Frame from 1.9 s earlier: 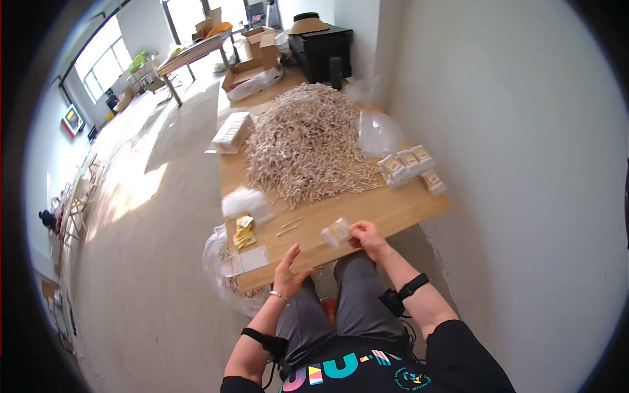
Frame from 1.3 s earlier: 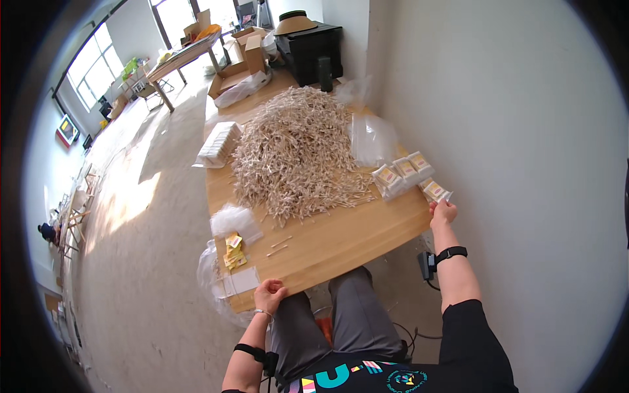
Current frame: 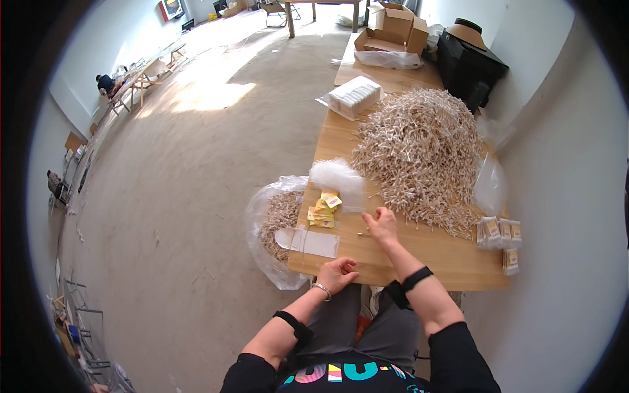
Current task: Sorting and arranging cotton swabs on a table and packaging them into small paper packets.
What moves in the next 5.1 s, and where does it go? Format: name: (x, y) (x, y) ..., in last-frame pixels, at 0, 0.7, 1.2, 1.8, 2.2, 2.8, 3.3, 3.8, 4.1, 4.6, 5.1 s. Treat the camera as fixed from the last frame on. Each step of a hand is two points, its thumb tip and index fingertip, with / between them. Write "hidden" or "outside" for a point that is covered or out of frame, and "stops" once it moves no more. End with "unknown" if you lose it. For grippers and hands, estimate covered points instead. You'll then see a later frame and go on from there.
small clear plastic bag: (354, 201) (365, 201) (321, 239) (305, 235) (291, 237) (283, 231) (270, 231) (270, 230) (277, 238) stops
left hand: (356, 274)/(354, 265) (353, 264)/(353, 259) (318, 238)/(318, 242) (301, 241)/(300, 241) (295, 239)/(292, 240) (284, 239)/(288, 236) (279, 239)/(277, 238) (273, 239)/(276, 239) (284, 245)/(285, 245) (288, 245)/(290, 249) (288, 249)/(290, 254)
right hand: (364, 216)/(376, 211) (366, 213)/(366, 215) (330, 237)/(332, 241) (315, 231)/(319, 239) (306, 240)/(313, 241) (291, 248)/(293, 248) (283, 234)/(284, 234) (286, 231)/(286, 230) (292, 230)/(291, 229) stops

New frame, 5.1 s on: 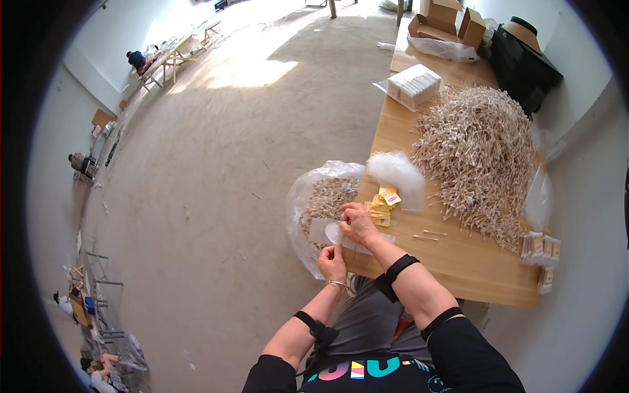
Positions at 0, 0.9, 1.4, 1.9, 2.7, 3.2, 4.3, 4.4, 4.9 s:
left hand: (336, 242)/(337, 247) (411, 257)/(421, 238) (419, 251)/(424, 239) (420, 252)/(423, 243) (417, 255)/(420, 251) (418, 256)/(419, 252) (422, 255)/(425, 230) (422, 255)/(425, 231) (423, 250)/(425, 244)
right hand: (342, 222)/(345, 223) (429, 238)/(429, 224) (496, 215)/(508, 210) (431, 240)/(450, 222) (434, 240)/(438, 235) (426, 243)/(433, 235) (435, 244)/(437, 237) (432, 248)/(434, 242) (445, 257)/(447, 253)

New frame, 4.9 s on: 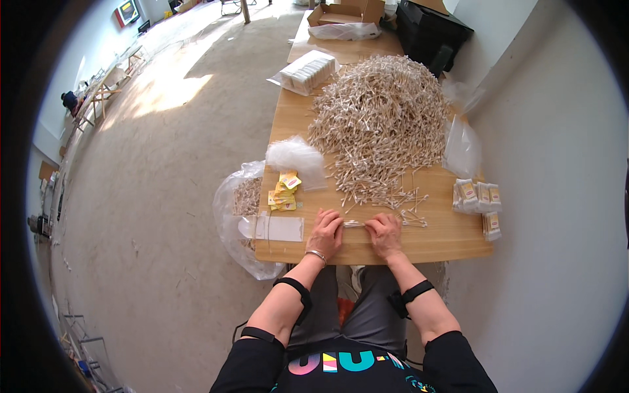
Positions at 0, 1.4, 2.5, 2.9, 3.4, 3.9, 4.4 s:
small bunch of cotton swabs: (353, 225) (353, 230) (343, 232) (343, 226) (340, 222) (340, 231) (335, 219)
left hand: (342, 226)/(342, 220) (348, 239)/(345, 221) (348, 241)/(346, 218) (342, 237)/(342, 217) (355, 244)/(341, 208) (339, 242)/(331, 214) (316, 227)/(313, 211)
right hand: (368, 228)/(369, 223) (368, 222)/(371, 220) (356, 211)/(356, 202) (369, 217)/(370, 209) (364, 218)/(365, 211) (360, 222)/(362, 212) unknown

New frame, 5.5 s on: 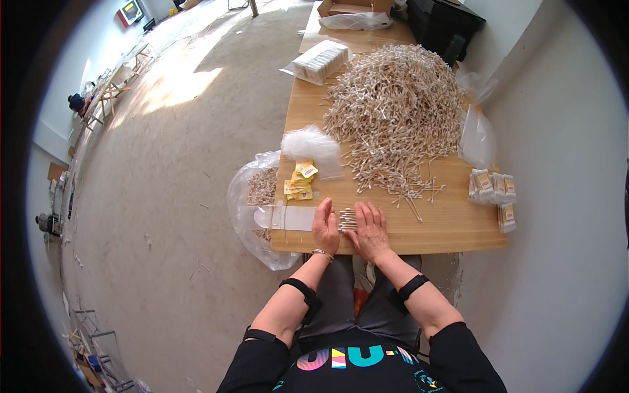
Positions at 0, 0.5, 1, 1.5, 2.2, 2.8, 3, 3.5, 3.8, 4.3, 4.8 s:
left hand: (331, 213)/(327, 199) (326, 203)/(324, 190) (329, 204)/(329, 192) (335, 207)/(334, 193) (334, 208)/(331, 206) (305, 200)/(302, 188) (326, 198)/(329, 187) (326, 206)/(330, 195) (328, 205)/(332, 194) (332, 213)/(332, 200) (347, 251)/(343, 229)
right hand: (347, 233)/(357, 204) (369, 209)/(376, 193) (361, 215)/(363, 209) (358, 216)/(360, 212) (356, 216)/(355, 208) (367, 212)/(365, 200) (369, 212)/(370, 201) (364, 206)/(363, 194) (351, 215)/(357, 197) (337, 241)/(354, 205) unknown

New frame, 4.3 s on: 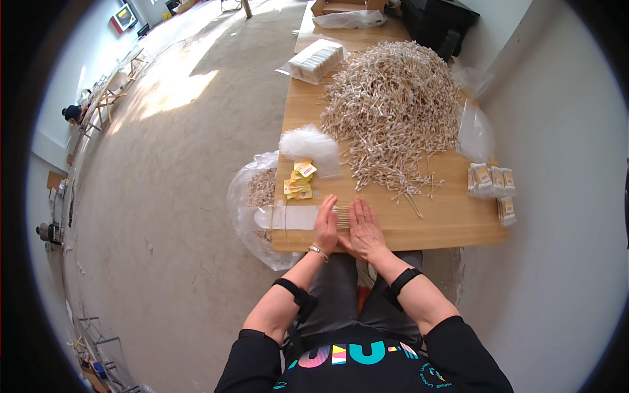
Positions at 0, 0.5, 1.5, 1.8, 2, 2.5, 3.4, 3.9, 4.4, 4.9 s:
small bunch of cotton swabs: (347, 217) (345, 216) (345, 216) (345, 216) (345, 216) (345, 215) (345, 216) (345, 220) (339, 221) (312, 218)
left hand: (333, 211)/(332, 197) (349, 248)/(344, 226) (352, 243)/(342, 218) (352, 238)/(341, 215) (352, 239)/(342, 216) (352, 234)/(340, 211) (343, 230)/(340, 207) (340, 228)/(337, 210) (328, 214)/(326, 200) (300, 209)/(302, 198)

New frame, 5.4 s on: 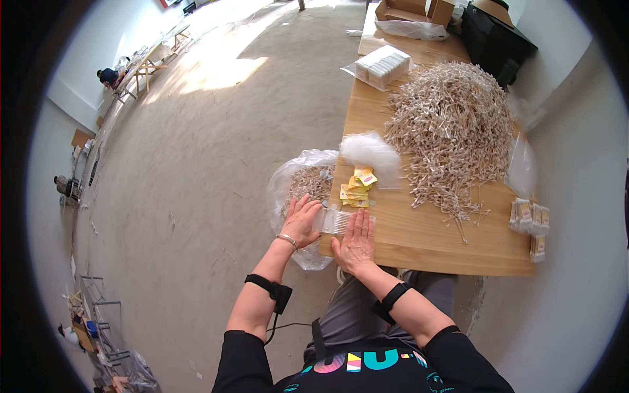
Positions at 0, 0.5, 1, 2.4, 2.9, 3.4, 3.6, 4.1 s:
small bunch of cotton swabs: (346, 224) (331, 221) (314, 221) (322, 220) stops
yellow paper label: hidden hidden hidden (372, 187) (364, 200) (336, 217) (329, 219) (325, 219)
left hand: (316, 231)/(318, 204) (320, 233)/(324, 208) (305, 213)/(294, 199) (314, 207)/(314, 213) stops

